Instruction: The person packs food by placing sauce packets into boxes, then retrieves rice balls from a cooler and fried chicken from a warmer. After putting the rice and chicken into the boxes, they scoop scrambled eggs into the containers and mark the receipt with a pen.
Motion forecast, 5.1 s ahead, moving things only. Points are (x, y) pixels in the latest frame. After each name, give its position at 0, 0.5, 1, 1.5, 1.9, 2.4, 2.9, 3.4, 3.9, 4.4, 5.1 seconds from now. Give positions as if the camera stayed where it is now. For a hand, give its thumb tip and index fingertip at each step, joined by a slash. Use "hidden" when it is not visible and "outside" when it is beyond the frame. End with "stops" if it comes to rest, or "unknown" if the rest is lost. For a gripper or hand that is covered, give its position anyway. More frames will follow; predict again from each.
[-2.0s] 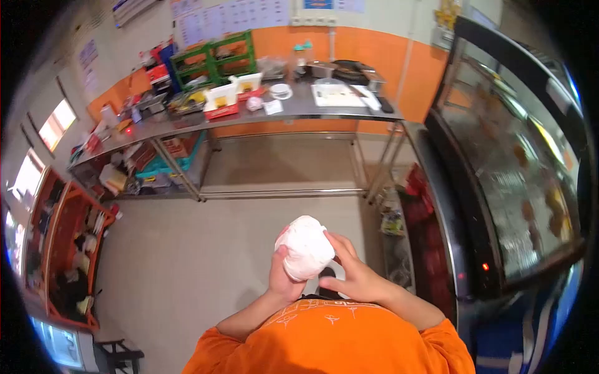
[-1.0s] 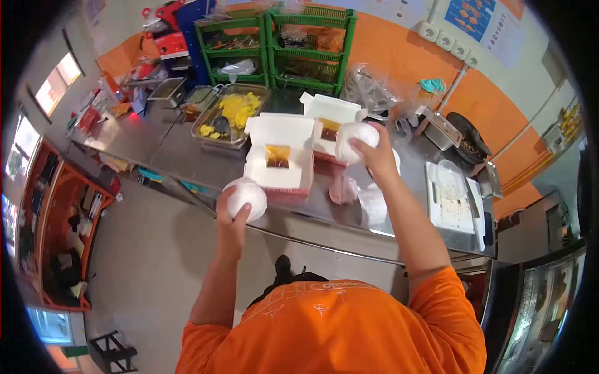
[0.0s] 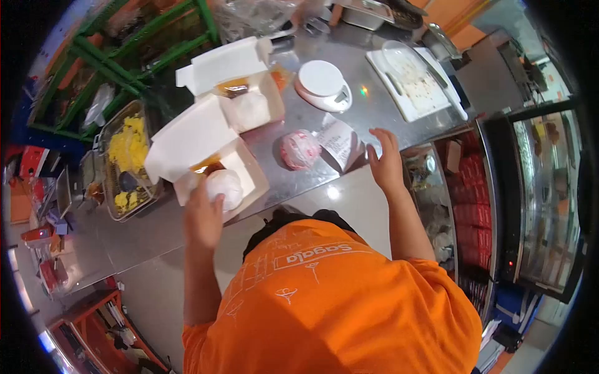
left hand: (220, 196)/(209, 174) (300, 230)/(293, 209) (406, 174)/(406, 166) (259, 206)/(235, 193) (435, 173)/(435, 165) (162, 120)/(156, 113) (96, 116)/(98, 113) (100, 255)/(98, 249) (111, 242)/(105, 223) (391, 260)/(400, 247) (445, 269)/(441, 263)
right hand: (370, 145)/(374, 132) (464, 136)/(462, 125) (446, 196)/(442, 189) (450, 180)/(454, 180) (461, 136)/(462, 129) (421, 188)/(419, 185) (360, 138)/(363, 138) outside outside (418, 268)/(421, 261) (442, 266)/(442, 264)

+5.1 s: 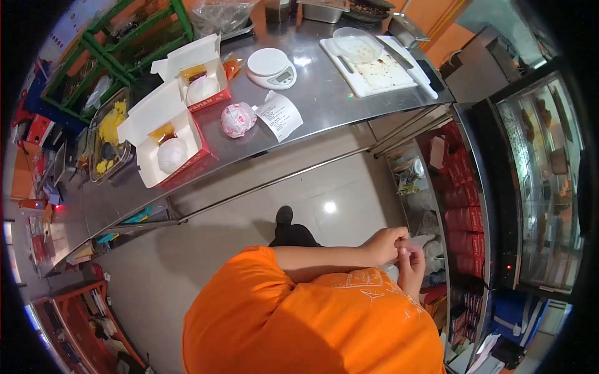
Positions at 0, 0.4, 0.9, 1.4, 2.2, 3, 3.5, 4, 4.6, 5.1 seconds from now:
sliding glass warmer door: (538, 140) (538, 140) (538, 140) (538, 140) (538, 140) (551, 155) (550, 168) (555, 204) (564, 216) (559, 212)
left hand: (406, 254)/(400, 246) (371, 218)/(367, 202) (341, 194)/(347, 191) (315, 164)/(323, 173) (499, 85)/(498, 84) (497, 137)/(497, 135) (381, 127)/(377, 125) (460, 119)/(458, 116) (549, 135)/(552, 137) (551, 117)/(552, 113)
right hand: (402, 250)/(403, 247) (404, 227)/(404, 228) (336, 193)/(333, 194) (315, 184)/(316, 183) (441, 201)/(438, 202) (540, 126)/(550, 124) (548, 150)/(557, 153) (549, 185)/(556, 182) (548, 184)/(557, 187) (548, 189)/(557, 190)

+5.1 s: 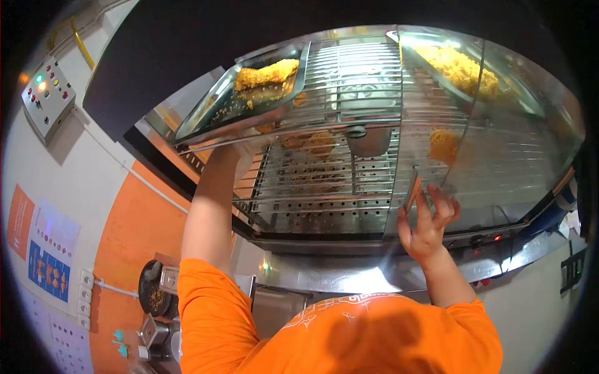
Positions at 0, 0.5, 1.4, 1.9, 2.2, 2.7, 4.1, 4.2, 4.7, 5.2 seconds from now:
sliding glass warmer door: (463, 140) (463, 133) (281, 166) hidden hidden hidden hidden hidden hidden hidden
fried chicken piece: (266, 126) (241, 187) outside outside outside outside outside outside outside outside
green sauce packet: hidden hidden hidden hidden hidden hidden hidden (134, 368) outside outside
left hand: (266, 118)/(263, 105) (221, 200)/(231, 176) outside outside outside outside outside outside outside outside
right hand: (404, 211)/(415, 189) (395, 215)/(406, 191) (217, 203)/(214, 181) (222, 328)/(206, 324) (214, 348)/(203, 344) outside (131, 373)/(128, 371) (127, 373)/(123, 371) outside outside

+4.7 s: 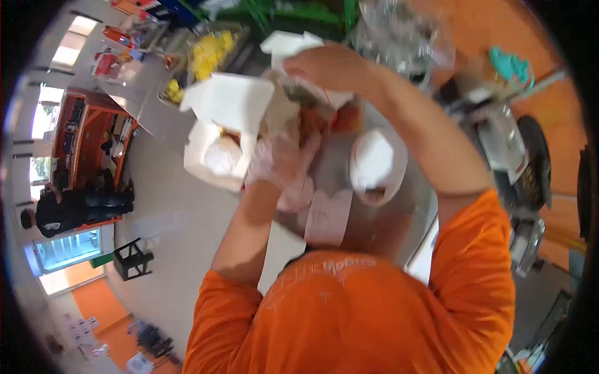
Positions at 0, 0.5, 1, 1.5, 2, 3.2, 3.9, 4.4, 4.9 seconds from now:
green sauce packet: hidden hidden hidden hidden hidden hidden (458, 9) hidden (248, 114)
left hand: (315, 143)/(290, 126) (304, 148)/(297, 128) (315, 136)/(294, 109) unknown
right hand: (298, 73)/(298, 71) (306, 90)/(301, 88) (311, 91)/(307, 90) unknown

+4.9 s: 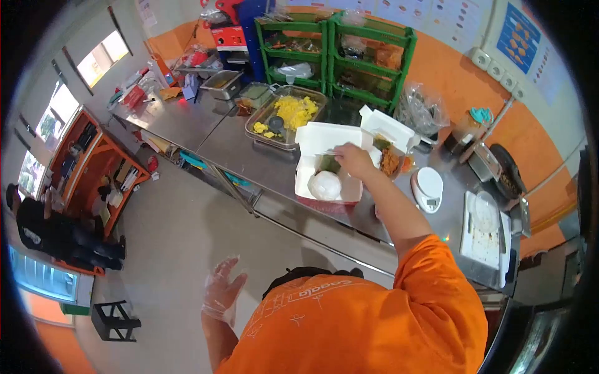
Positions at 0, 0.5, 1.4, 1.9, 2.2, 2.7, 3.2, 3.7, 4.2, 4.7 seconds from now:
fried chicken piece: hidden hidden hidden hidden hidden hidden (519, 318) (437, 274) (356, 179) (360, 187)
left hand: (247, 279)/(238, 261) (308, 220)/(310, 205) (548, 326)/(559, 304) (511, 365)/(524, 357) unknown
right hand: (339, 156)/(339, 150) (459, 222)/(459, 219) outside unknown

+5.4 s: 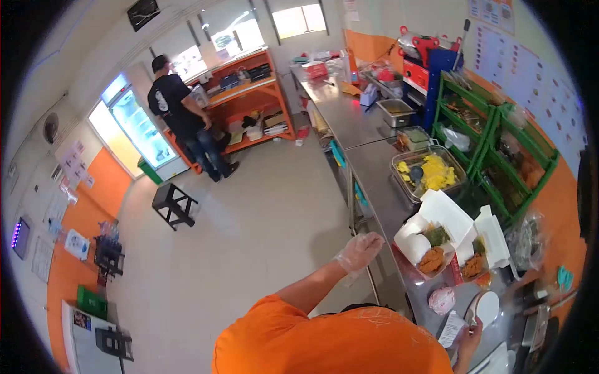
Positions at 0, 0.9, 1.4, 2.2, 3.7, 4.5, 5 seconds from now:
paper receipt: (453, 330) (391, 242) (318, 159) (371, 161) (378, 169) stops
left hand: (383, 245)/(383, 243) (325, 255)/(329, 249) (230, 257)/(231, 257) (283, 202)/(287, 199) (300, 176)/(301, 177) (289, 175)/(290, 175) (303, 174)/(304, 176)
right hand: (466, 328)/(476, 317) (421, 265)/(417, 256) (341, 186)/(342, 173) (380, 176)/(390, 175) (338, 144)/(340, 139) (342, 157)/(345, 142) (335, 160)/(336, 157)

